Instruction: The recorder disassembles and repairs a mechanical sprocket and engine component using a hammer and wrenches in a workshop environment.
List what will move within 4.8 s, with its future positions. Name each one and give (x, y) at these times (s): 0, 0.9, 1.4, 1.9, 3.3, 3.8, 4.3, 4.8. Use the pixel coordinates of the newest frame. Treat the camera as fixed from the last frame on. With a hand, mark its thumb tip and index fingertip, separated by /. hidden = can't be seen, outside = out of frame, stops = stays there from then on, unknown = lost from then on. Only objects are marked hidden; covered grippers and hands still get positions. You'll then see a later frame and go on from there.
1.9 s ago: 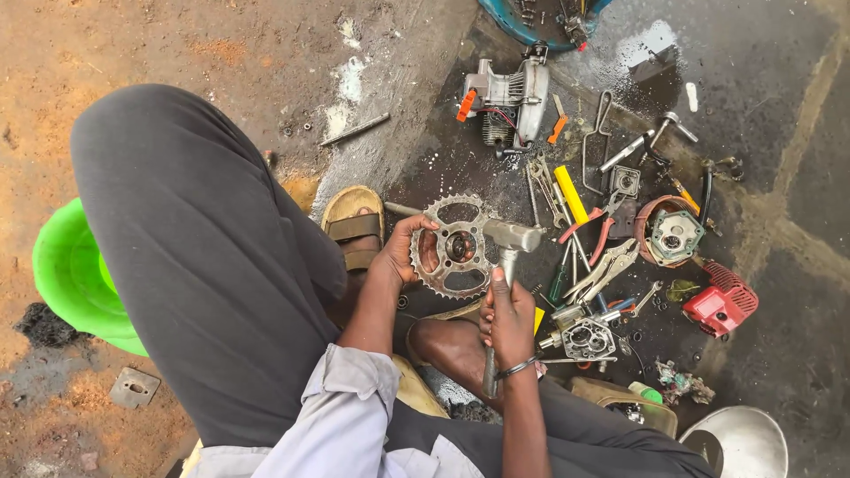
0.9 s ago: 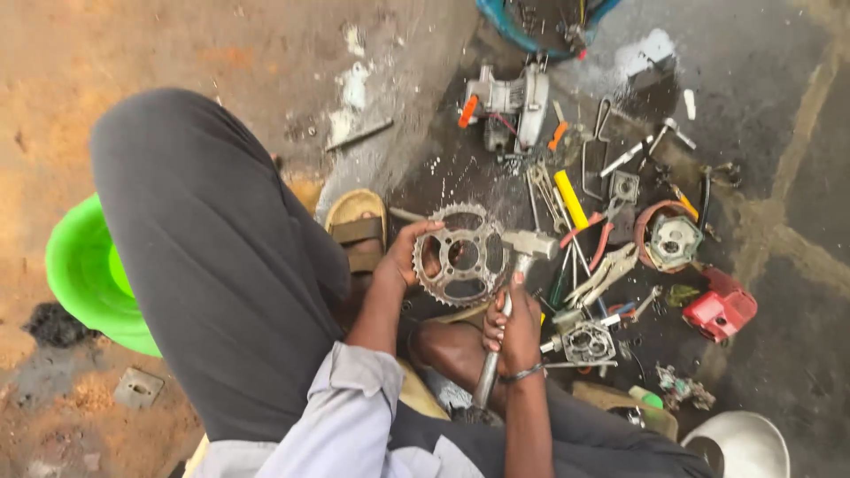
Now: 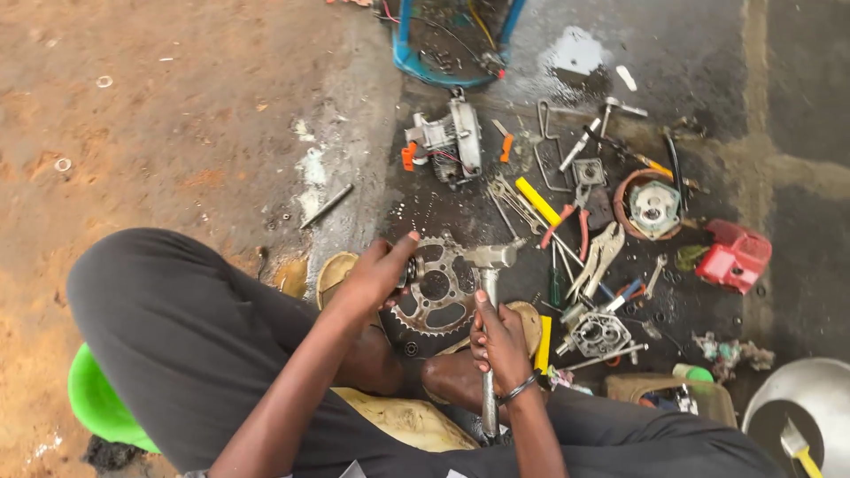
steel hammer: (490, 312) (496, 324) (491, 329) (491, 327) hidden hidden (465, 307) (515, 338)
steel chisel punch: (327, 206) (327, 206) (327, 206) (327, 206) hidden (328, 149) (377, 215) (436, 296)
small crankshaft with gear: (404, 275) (441, 316) (454, 312) (448, 315) hidden hidden hidden (452, 339)
left hand: (409, 233)/(408, 257) (446, 331)/(440, 324) (448, 314)/(449, 315) (439, 319)/(449, 304) unknown

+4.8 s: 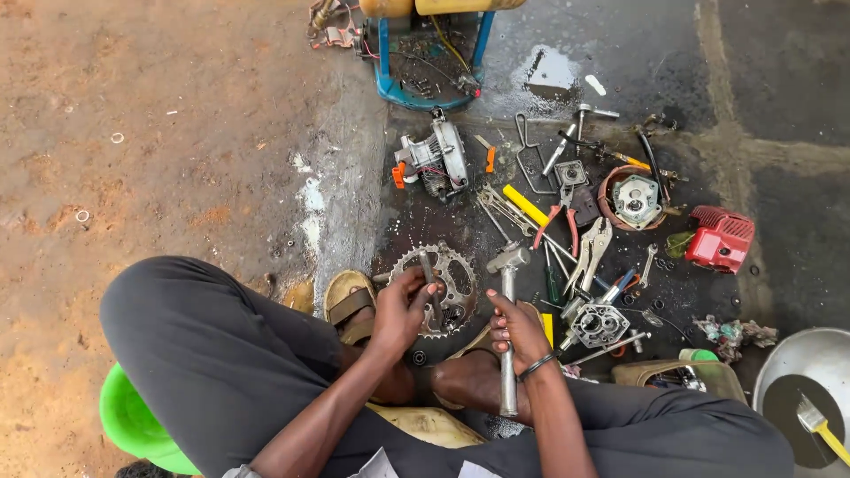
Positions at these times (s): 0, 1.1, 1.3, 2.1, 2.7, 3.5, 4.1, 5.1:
steel hammer: (509, 312) (517, 295) (507, 303) (548, 234) (521, 285) (561, 259) (509, 297) (580, 285)
steel chisel punch: (429, 279) (446, 281) (446, 280) (462, 284) (470, 286) (468, 283) (465, 292) (442, 258)
left hand: (434, 288)/(434, 272) (447, 292)/(445, 282) (436, 308)/(444, 286) (468, 302)/(465, 290) (454, 313)/(462, 283) (463, 305)/(465, 276) (458, 313)/(458, 285) (446, 267)/(441, 256)
right hand: (491, 292)/(502, 309) (493, 296)/(503, 307) (478, 300)/(497, 299) (526, 229)/(536, 247) (501, 288)/(506, 296) (552, 270)/(544, 276) (494, 296)/(501, 302) (567, 274)/(568, 291)

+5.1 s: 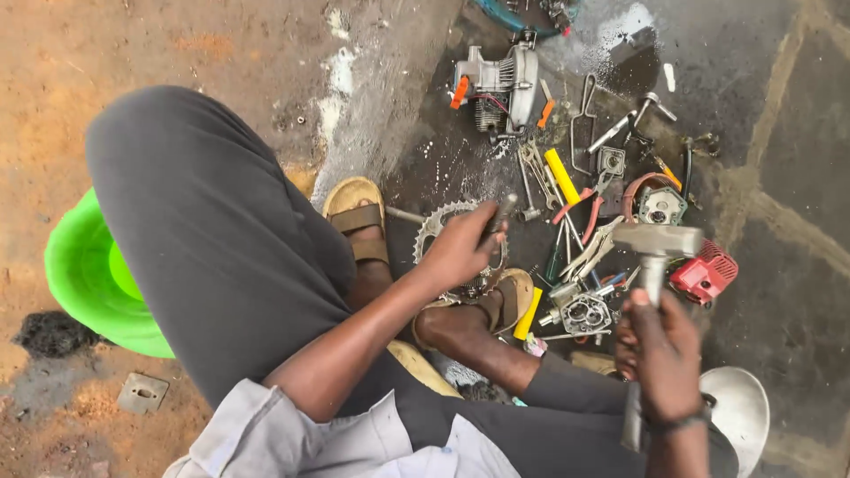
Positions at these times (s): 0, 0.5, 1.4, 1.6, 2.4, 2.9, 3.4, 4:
steel hammer: (647, 312) (551, 271) (553, 283) (562, 286) (562, 286) (545, 280) (530, 279) (520, 310)
steel chisel punch: (495, 222) (445, 118) (408, 146) stops
small crankshaft with gear: hidden (457, 286) (440, 297) (436, 299) (474, 296) (462, 281) (473, 257) hidden
left hand: (502, 234)/(498, 220) (430, 139)/(435, 118) (440, 336)/(504, 305) (443, 319)/(481, 310) (510, 318)/(532, 285) (515, 282)/(495, 267) (502, 236)/(500, 260) (532, 200)/(516, 193)
right hand: (641, 297)/(629, 312) (539, 272)/(550, 279) (543, 281)/(555, 270) (522, 300)/(527, 297) (507, 323)/(522, 295) (531, 280)/(557, 274) (523, 288)/(533, 294) (537, 329)/(516, 323)

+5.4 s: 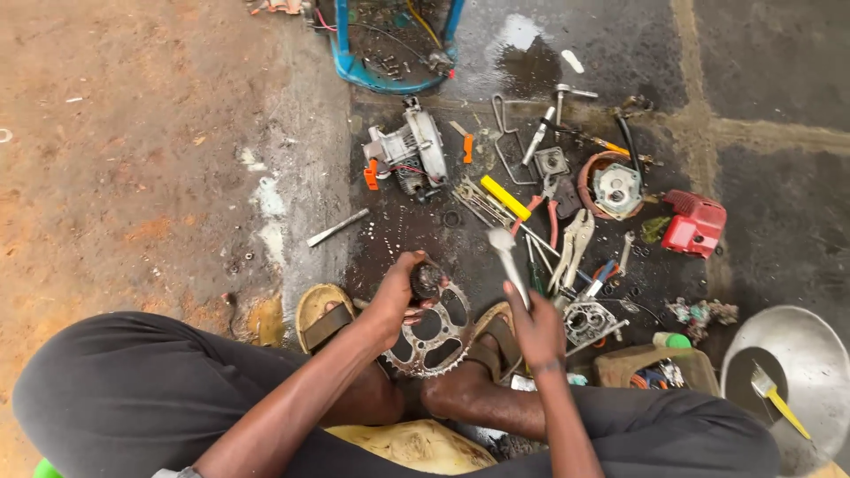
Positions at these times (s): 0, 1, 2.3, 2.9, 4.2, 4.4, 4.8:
small crankshaft with gear: (426, 280) (443, 303) (429, 297) (433, 298) (435, 306) stops
small metal bearing: hidden (452, 302) (504, 275) (502, 277) hidden hidden hidden
left hand: (415, 254)/(438, 285) (434, 258)/(452, 297) (428, 265)/(440, 306) (427, 267)/(445, 302) (431, 269)/(445, 309) (428, 271)/(438, 314) (418, 261)/(447, 304)
right hand: (506, 287)/(512, 310) (443, 321)/(441, 286) (518, 272)/(503, 258) (504, 285)/(498, 264) (520, 272)/(511, 275) (522, 267)/(521, 265) (443, 328)/(445, 287)

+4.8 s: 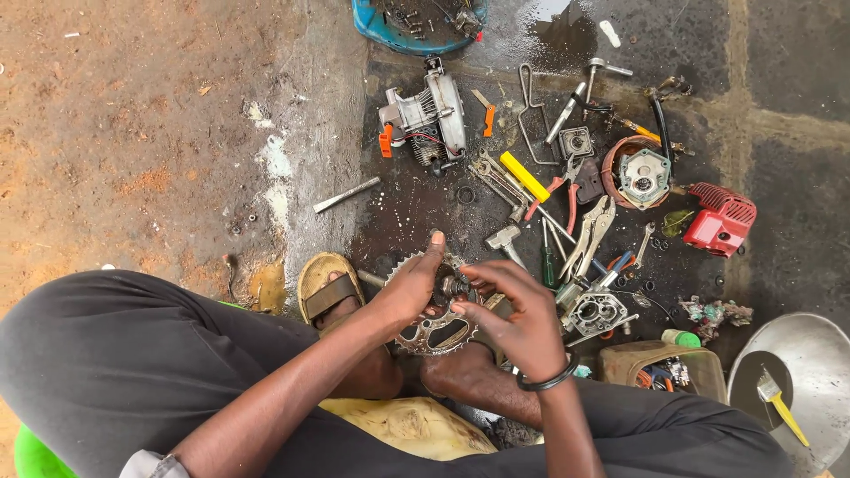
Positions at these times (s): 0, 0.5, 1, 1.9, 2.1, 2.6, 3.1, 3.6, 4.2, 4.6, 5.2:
small crankshaft with gear: (452, 287) (456, 293) (453, 316) (457, 323) (456, 325) (451, 324) (447, 320) (449, 320) (448, 314) (443, 323) (443, 323)
left hand: (434, 235)/(459, 282) (450, 241)/(458, 296) (466, 246)/(450, 252) (460, 310)/(451, 293) (447, 326)/(448, 313) (443, 321)/(447, 318) (433, 294)/(444, 284) (438, 311)/(450, 303) (442, 306)/(452, 301) (436, 290)/(455, 277) (439, 276)/(446, 266)
right hand: (457, 308)/(464, 266) (457, 310)/(463, 280) (460, 343)/(460, 331) (470, 340)/(482, 321) (458, 344)/(466, 326) (456, 339)/(464, 331) (452, 339)/(464, 321) (462, 333)/(468, 317) (459, 336)/(471, 314) (506, 319)/(518, 300) (475, 318)/(483, 298)

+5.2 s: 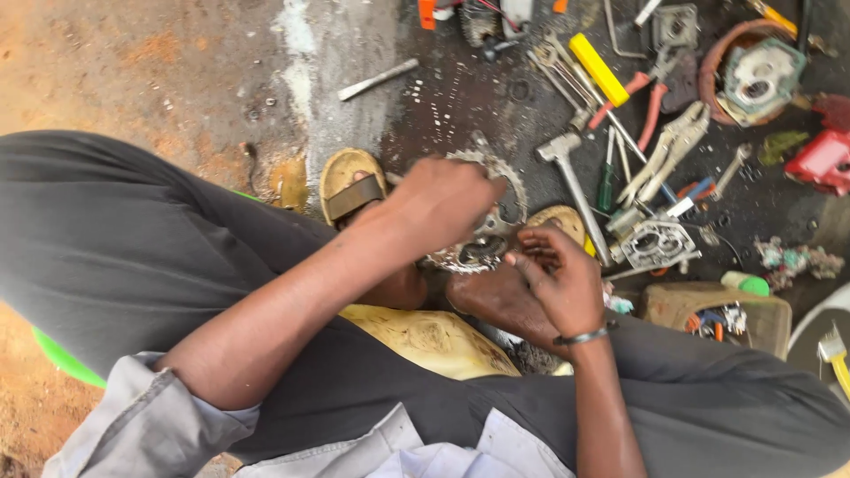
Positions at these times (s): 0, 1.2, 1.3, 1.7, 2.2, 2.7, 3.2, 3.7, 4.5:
steel hammer: (580, 198) (580, 198) (580, 198) (580, 198) (580, 198) (580, 198) (580, 198) (568, 198) (585, 216)
steel chisel punch: (377, 80) (377, 80) (377, 80) (377, 80) (377, 80) (377, 80) (372, 81) (368, 82) (415, 113)
multicolored cloth rag: (614, 300) (614, 300) (599, 313) (733, 385) (532, 327) (615, 343) (692, 318) hidden hidden
right hand: (511, 259)/(523, 237) (579, 344)/(612, 323) (558, 330)/(589, 303) (656, 353)/(658, 322) unknown

